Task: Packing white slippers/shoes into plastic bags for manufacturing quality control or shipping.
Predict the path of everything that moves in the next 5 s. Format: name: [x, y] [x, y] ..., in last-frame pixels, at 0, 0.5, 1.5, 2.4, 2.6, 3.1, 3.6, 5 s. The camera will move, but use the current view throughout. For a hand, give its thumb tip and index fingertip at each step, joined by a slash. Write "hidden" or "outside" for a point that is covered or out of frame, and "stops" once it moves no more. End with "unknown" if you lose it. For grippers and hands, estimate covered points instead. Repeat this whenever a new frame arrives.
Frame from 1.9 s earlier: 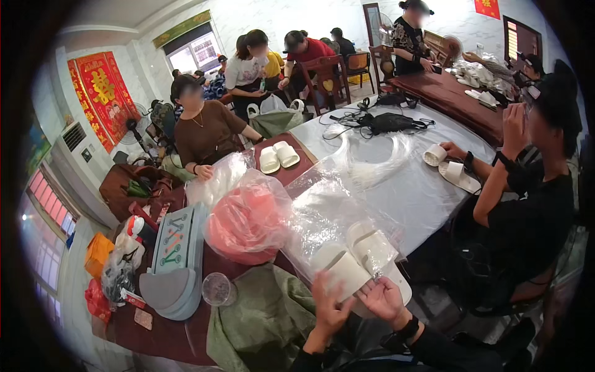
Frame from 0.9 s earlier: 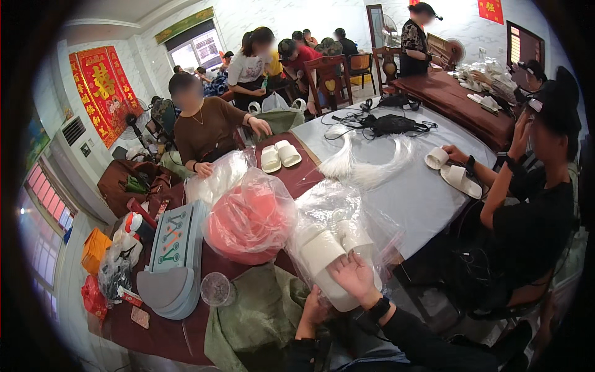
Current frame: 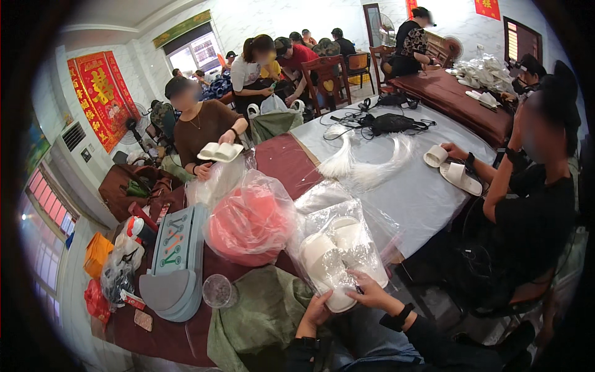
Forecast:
pair of white slippers: [342, 261] [343, 262] [341, 254] [337, 251] [337, 251] [338, 250] stops
right hand: [348, 292]/[346, 277] [349, 309]/[346, 288] [335, 291]/[336, 273] [361, 295]/[357, 276] [366, 300]/[352, 283] [359, 286]/[355, 274] [368, 273]/[362, 262] [341, 289]/[344, 276]

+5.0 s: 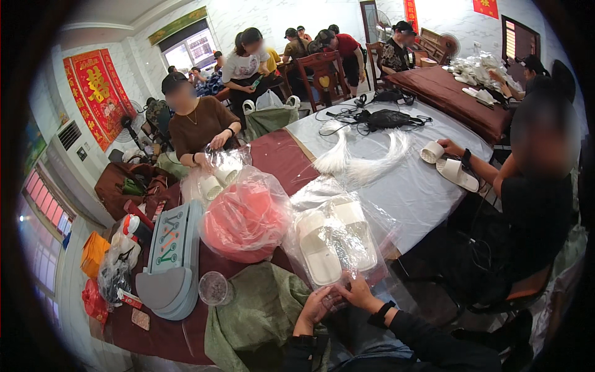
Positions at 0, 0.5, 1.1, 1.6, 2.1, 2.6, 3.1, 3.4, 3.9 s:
pair of white slippers: [336, 242] [335, 241] [337, 237] [344, 248] [359, 261] [317, 338] [284, 366] [271, 355] [278, 359]
clear plastic bag: [337, 246] [336, 245] [338, 243] [348, 252] [367, 267] [333, 332] [298, 361] [287, 353] [282, 359]
left hand: [328, 288]/[337, 285] [327, 288]/[336, 284] [330, 282]/[339, 280] [360, 272]/[370, 271] [333, 327]/[322, 317] [329, 356]/[305, 342] [336, 368]/[325, 348] [329, 359]/[318, 349] [347, 348]/[340, 334]
right hand: [337, 286]/[341, 272] [338, 287]/[338, 282] [341, 282]/[340, 277] [378, 273]/[393, 244] [390, 252]/[389, 245] [354, 311]/[350, 308] [314, 347]/[302, 341] [305, 347]/[295, 339] [283, 352]/[279, 349]

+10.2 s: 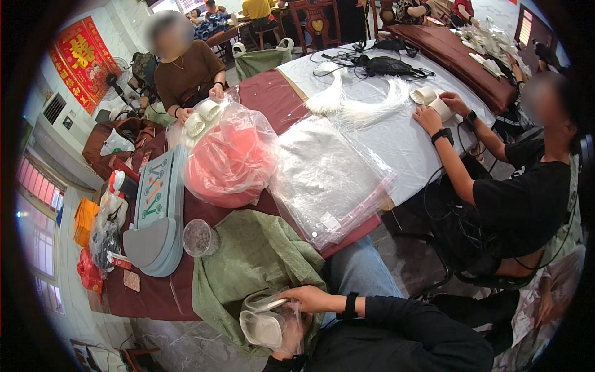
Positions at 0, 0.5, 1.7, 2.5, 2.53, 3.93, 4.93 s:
pair of white slippers: [264, 321] [265, 320] [264, 320] [265, 320] [265, 320] [273, 313] [305, 209]
clear plastic bag: [271, 323] [272, 321] [271, 322] [272, 322] [272, 322] [285, 311] [308, 221]
left hand: [312, 316]/[299, 300] [313, 315]/[299, 300] [312, 312]/[298, 299] [312, 315]/[302, 300] [312, 315]/[302, 300] [313, 316]/[306, 300] [299, 234]/[303, 230]
right hand: [287, 306]/[279, 297] [287, 306]/[278, 297] [287, 305]/[280, 297] [287, 306]/[280, 297] [287, 305]/[280, 297] [289, 284]/[283, 274] [346, 244]/[337, 236]

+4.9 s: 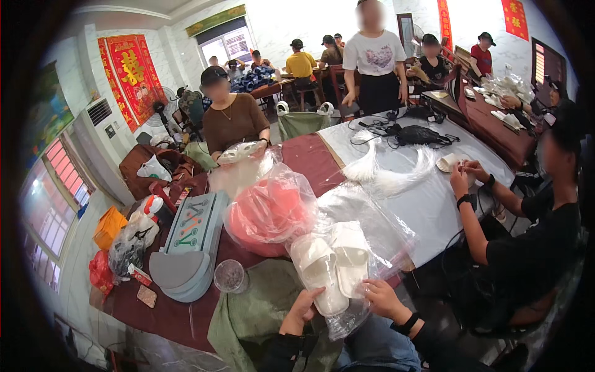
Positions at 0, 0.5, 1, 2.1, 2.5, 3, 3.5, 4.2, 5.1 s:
pair of white slippers: [332, 266] [332, 271] [333, 272] [328, 273] stops
left hand: [324, 287]/[327, 284] [318, 294]/[307, 286] [339, 340]/[321, 300] [312, 308]/[311, 313] [308, 305]/[302, 303] [312, 306]/[294, 301] [310, 302]/[304, 294] [314, 301]/[311, 293] [305, 304]/[303, 294]
right hand: [366, 299]/[359, 291] [366, 306]/[364, 301] [376, 294]/[376, 288] [371, 286]/[370, 283] [368, 283]/[369, 282] [367, 288]/[380, 279] [360, 284]/[359, 283] [360, 288]/[362, 280] [356, 288]/[360, 282]

